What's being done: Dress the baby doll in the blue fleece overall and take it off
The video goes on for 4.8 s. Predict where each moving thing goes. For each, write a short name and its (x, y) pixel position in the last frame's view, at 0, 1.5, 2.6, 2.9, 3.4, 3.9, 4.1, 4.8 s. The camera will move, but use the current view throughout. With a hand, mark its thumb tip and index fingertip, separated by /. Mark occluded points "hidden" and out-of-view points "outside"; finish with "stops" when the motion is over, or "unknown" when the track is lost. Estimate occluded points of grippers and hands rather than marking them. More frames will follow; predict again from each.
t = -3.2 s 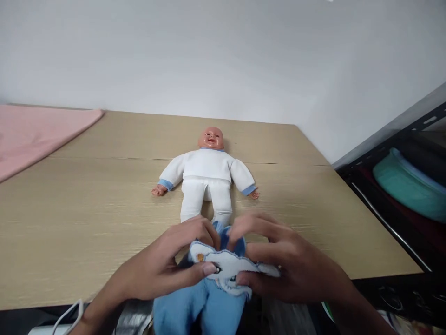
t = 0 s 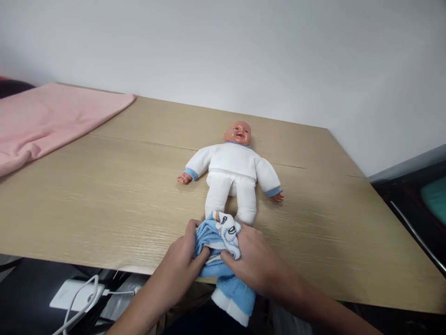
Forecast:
blue fleece overall: (222, 259) (227, 246) (243, 238) (244, 244) (244, 242) (245, 239) (239, 241) (243, 232)
left hand: (207, 242)/(205, 237) (206, 237)/(212, 222) (225, 212)/(227, 189) (252, 236)/(244, 221) (247, 237)/(253, 225) (247, 227)/(254, 217) (233, 238)/(253, 219) (252, 218)/(255, 212)
right hand: (223, 247)/(219, 241) (232, 243)/(226, 231) (257, 234)/(262, 225) (254, 245)/(261, 245) (259, 230)/(252, 224) (266, 220)/(248, 213) (261, 238)/(242, 218) (261, 231)/(251, 238)

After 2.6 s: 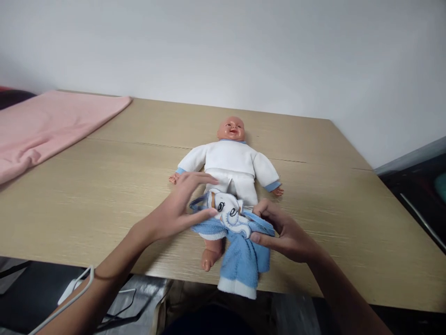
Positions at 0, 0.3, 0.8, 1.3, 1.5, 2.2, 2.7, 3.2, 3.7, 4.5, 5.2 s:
blue fleece overall: (236, 236) (238, 243) (238, 240) (238, 237) (232, 240) (237, 230) (240, 234) (236, 224) (240, 223) (247, 252) (255, 253)
left hand: (217, 211)/(219, 187) (245, 235)/(238, 219) (239, 236)/(248, 223) (238, 225)/(248, 215) (225, 237)/(248, 217) (245, 215)/(249, 209) (220, 241)/(244, 222) (233, 227)/(247, 215) (238, 236)/(245, 226) (238, 233)/(251, 225) (240, 239)/(249, 221)
right hand: (250, 232)/(256, 222) (247, 244)/(256, 244) (252, 228)/(247, 222) (261, 217)/(244, 211) (254, 236)/(237, 216) (254, 229)/(245, 236) (259, 239)/(248, 241) unknown

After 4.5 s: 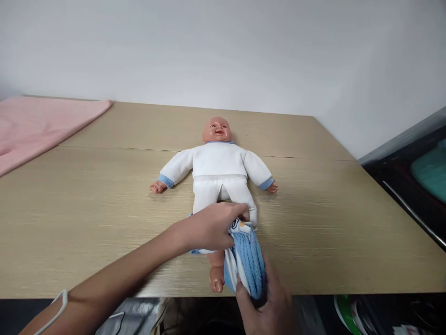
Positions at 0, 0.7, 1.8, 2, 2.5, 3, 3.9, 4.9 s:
blue fleece overall: (242, 256) (252, 255) (249, 235) (248, 234) (246, 233) (242, 229) (225, 207) (224, 197)
left hand: (233, 236)/(245, 226) (234, 242)/(243, 222) (243, 229)/(241, 216) (239, 230)/(239, 218) (232, 238)/(233, 230) (242, 244)/(236, 211) (199, 197)/(197, 195) (197, 177)/(197, 179)
right hand: (247, 273)/(249, 253) (266, 265)/(266, 255) (258, 243)/(266, 234) (254, 250)/(263, 236) (258, 236)/(259, 225) (259, 242)/(255, 225) (246, 177)/(245, 180) (248, 172)/(244, 174)

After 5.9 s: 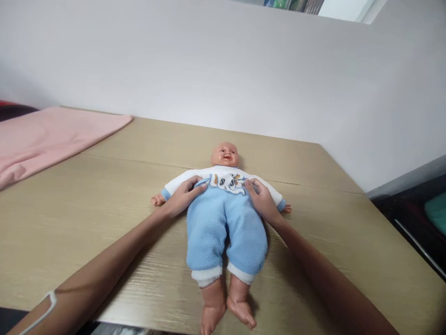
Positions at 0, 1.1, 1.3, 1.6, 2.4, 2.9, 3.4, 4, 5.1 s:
left hand: (208, 184)/(206, 188) (204, 184)/(208, 187) (203, 183)/(202, 191) (198, 179)/(195, 187) (200, 194)/(203, 192) unknown
right hand: (245, 179)/(244, 187) (252, 191)/(245, 186) (251, 192)/(247, 187) (257, 190)/(253, 188) (254, 196)/(254, 198) (256, 190)/(248, 187) (256, 190)/(250, 185) (257, 196)/(254, 195) (191, 180)/(182, 180)

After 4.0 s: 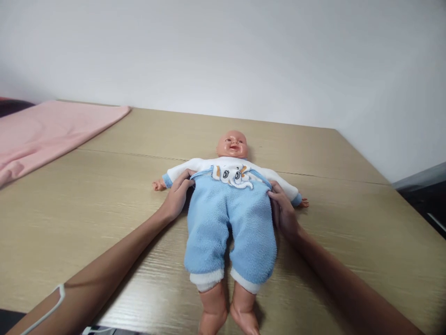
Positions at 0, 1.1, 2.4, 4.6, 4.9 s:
right hand: (266, 191)/(263, 189) (193, 174)/(183, 174) (198, 163)/(187, 164) (226, 162)/(237, 160) (228, 162)/(236, 161)

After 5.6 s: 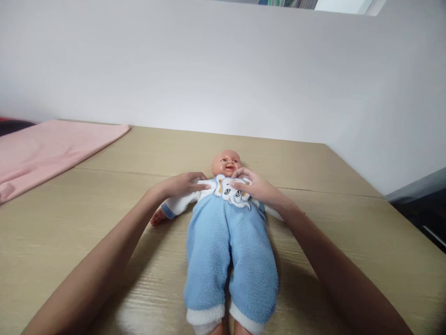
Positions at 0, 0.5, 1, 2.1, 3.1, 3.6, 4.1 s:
blue fleece overall: (229, 237) (229, 237) (227, 244) (228, 245) (227, 245) stops
left hand: (212, 186)/(209, 184) (198, 176)/(187, 182) (258, 191)/(255, 187) (265, 188)/(258, 187) (255, 183)/(250, 183) (253, 183)/(253, 178) (244, 184)/(251, 182)
right hand: (230, 183)/(233, 179) (264, 196)/(264, 186) (287, 215)/(293, 199) (262, 213)/(260, 203) unknown

